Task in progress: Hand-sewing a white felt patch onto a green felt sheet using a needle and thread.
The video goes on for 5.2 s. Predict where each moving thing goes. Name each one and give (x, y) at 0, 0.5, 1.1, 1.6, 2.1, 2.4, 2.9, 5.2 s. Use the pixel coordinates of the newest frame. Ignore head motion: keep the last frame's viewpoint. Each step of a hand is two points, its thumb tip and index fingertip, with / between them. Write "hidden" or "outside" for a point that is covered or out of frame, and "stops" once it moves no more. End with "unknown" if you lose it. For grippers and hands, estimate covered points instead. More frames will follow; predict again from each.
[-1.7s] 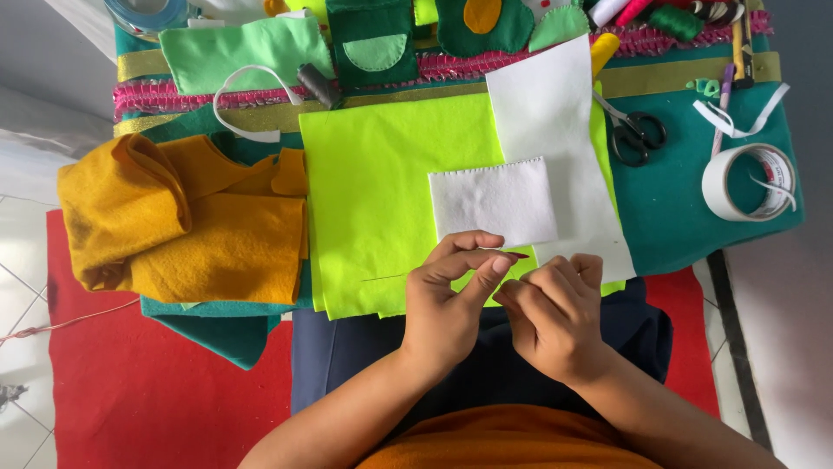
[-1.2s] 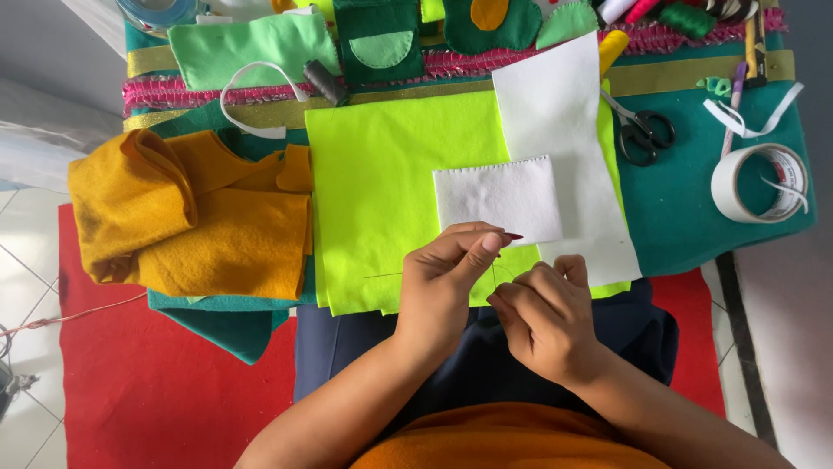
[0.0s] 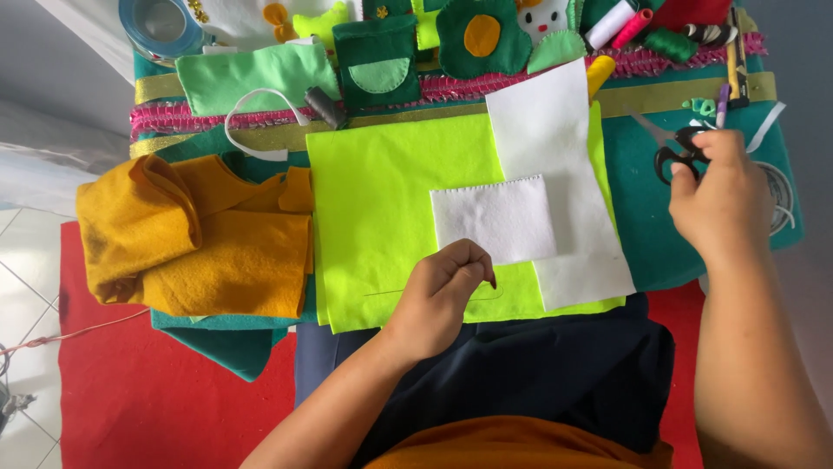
black-handled scissors: (673, 147) (566, 282) (532, 326) (536, 333) (538, 326) (661, 209) (662, 195) (662, 195)
small stitched white felt patch: (493, 221) (493, 221) (493, 221) (493, 221) (493, 221) (493, 221) (493, 221) (483, 205)
needle with gray thread: (488, 287) (496, 276) (496, 275) (499, 275) (502, 269) (492, 260) (503, 256) (598, 267)
left hand: (476, 266)/(487, 283) (486, 267)/(495, 234) (489, 272)/(493, 225) (495, 275)/(504, 225) (498, 269)/(505, 220) (478, 262)/(471, 209) (478, 293)/(462, 213) (494, 236)/(478, 273)
right hand: (680, 167)/(701, 142) (554, 326)/(573, 280) (533, 352)/(538, 362) (529, 356)/(528, 359) (526, 355)/(530, 353) (667, 231)/(683, 210) (505, 254)/(508, 250) (805, 294)/(795, 299)

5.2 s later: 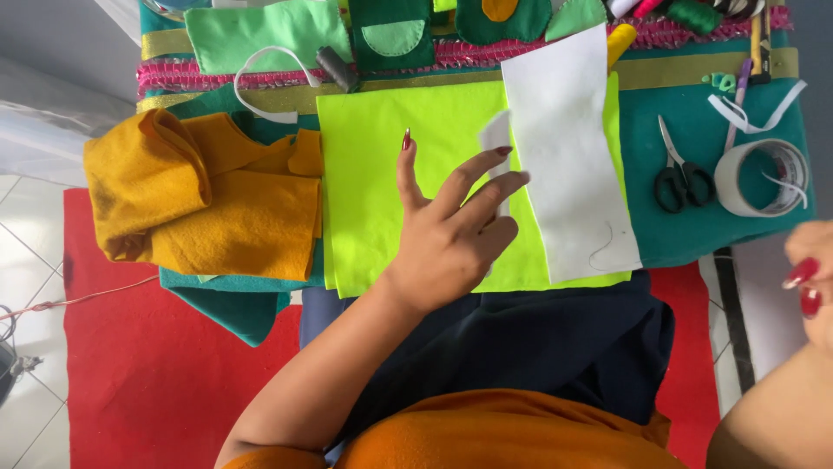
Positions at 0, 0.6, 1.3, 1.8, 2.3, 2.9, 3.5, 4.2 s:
small stitched white felt patch: (496, 169) (530, 219) (539, 202) (536, 205) (551, 207) (549, 205) (541, 202) (544, 201)
needle with gray thread: (604, 244) (566, 235) (593, 200) (561, 255) (513, 270) (514, 269) (516, 261) (504, 257)
left hand: (507, 199)/(489, 237) (488, 323)/(453, 196) (489, 244)/(499, 221) (496, 242)/(504, 221) (508, 247)/(518, 221) (509, 249)/(523, 225) (507, 249)/(517, 219) (512, 245)/(521, 218)
right hand: (812, 271)/(801, 277) (562, 204)/(557, 202) (581, 188)/(582, 164) (574, 263)/(564, 261) (521, 276)/(519, 276) (523, 271)/(526, 273) (526, 266)/(529, 265) (514, 266)/(526, 261)

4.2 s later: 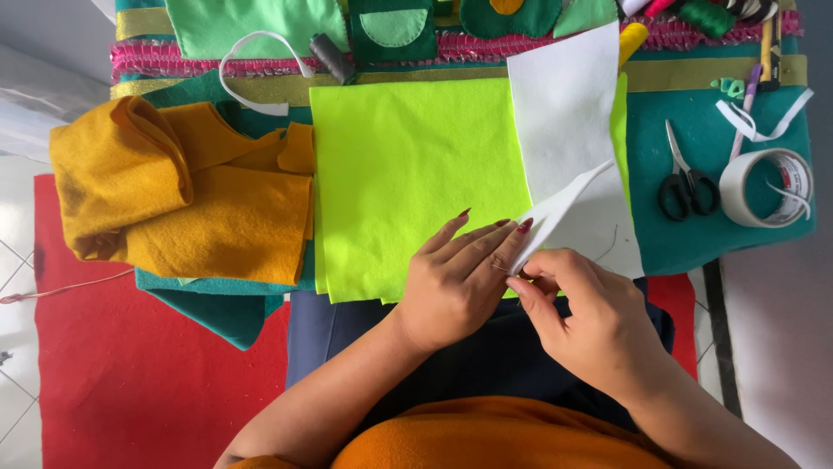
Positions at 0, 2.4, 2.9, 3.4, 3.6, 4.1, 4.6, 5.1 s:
small stitched white felt patch: (553, 214) (536, 203) stops
needle with gray thread: (508, 271) hidden hidden hidden (517, 292) (504, 271) (502, 271) (507, 263)
left hand: (517, 259)/(527, 230) (503, 246)/(510, 219) (507, 250)/(521, 219) (505, 252)/(514, 220) (505, 256)/(505, 223) (502, 253)/(506, 225) (503, 252)/(514, 226) (503, 251)/(514, 225)

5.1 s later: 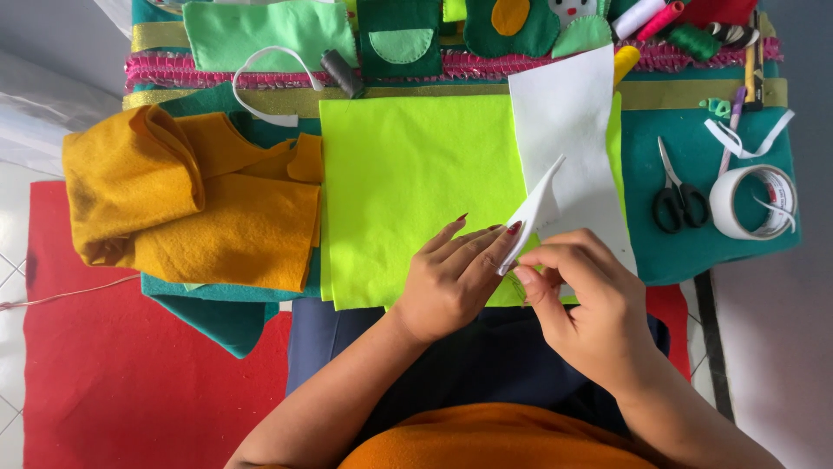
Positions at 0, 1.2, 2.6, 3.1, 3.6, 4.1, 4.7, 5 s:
needle with gray thread: (513, 267) (537, 261) (641, 323) (625, 333) (607, 342) (504, 270) stops
left hand: (507, 256)/(518, 231) (505, 254)/(510, 226) (498, 247)/(503, 222) (497, 246)/(505, 224) (503, 251)/(508, 223) (503, 267)/(514, 232) (507, 273)/(517, 234) (508, 275)/(520, 237)
right hand: (520, 263)/(520, 261) (557, 258)/(549, 255) (770, 334)/(741, 320) unknown

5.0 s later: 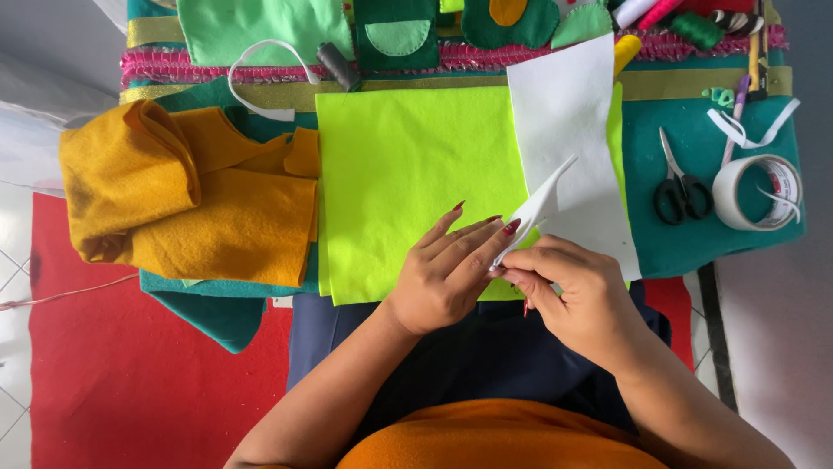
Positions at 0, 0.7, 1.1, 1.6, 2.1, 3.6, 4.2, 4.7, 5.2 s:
needle with gray thread: (500, 268) (495, 264) (495, 268) (497, 275) (499, 266) (515, 236) (505, 257) (515, 283) (559, 275)
left hand: (504, 269)/(516, 231) (492, 256)/(508, 221) (495, 263)/(509, 226) (499, 269)/(513, 234) (497, 267)/(512, 233) (486, 254)/(498, 233) (489, 250)/(495, 231) (476, 240)/(486, 219) (478, 243)/(487, 225)
right hand: (512, 265)/(496, 266) (519, 278)/(502, 268) (518, 279)/(497, 274) (517, 282)/(500, 283) (507, 270)/(507, 259) (538, 238)/(525, 236) (518, 269)/(505, 267) (529, 301)/(516, 293) (581, 294)/(572, 286)

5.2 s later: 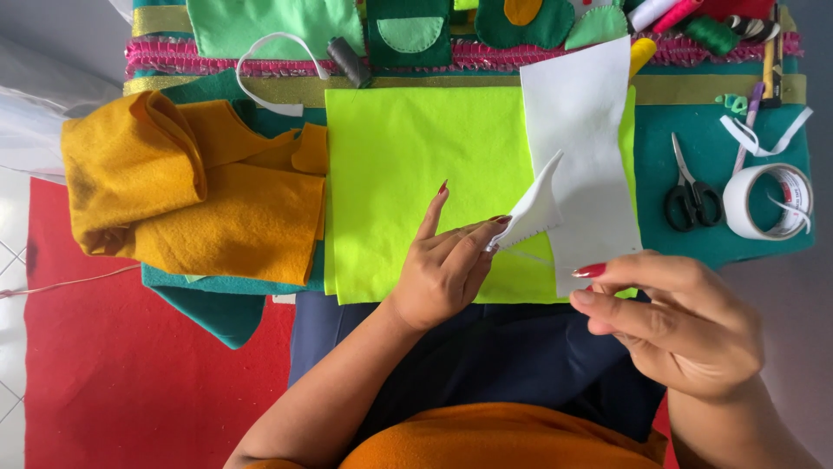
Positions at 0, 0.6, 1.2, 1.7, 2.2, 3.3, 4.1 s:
small stitched white felt patch: (534, 207) (537, 208) (541, 208) (537, 207) (537, 214) (549, 214) (545, 217)
needle with gray thread: (573, 281) (672, 292) (632, 324) (587, 359) (507, 277) (518, 253) (668, 218)
left hand: (488, 245)/(498, 228) (487, 245)/(502, 225) (495, 252)/(518, 229) (497, 260)/(515, 235) (503, 276)/(526, 241) (507, 268)/(525, 250) (499, 259)/(512, 249)
right hand: (594, 301)/(586, 292) outside/(783, 326) unknown

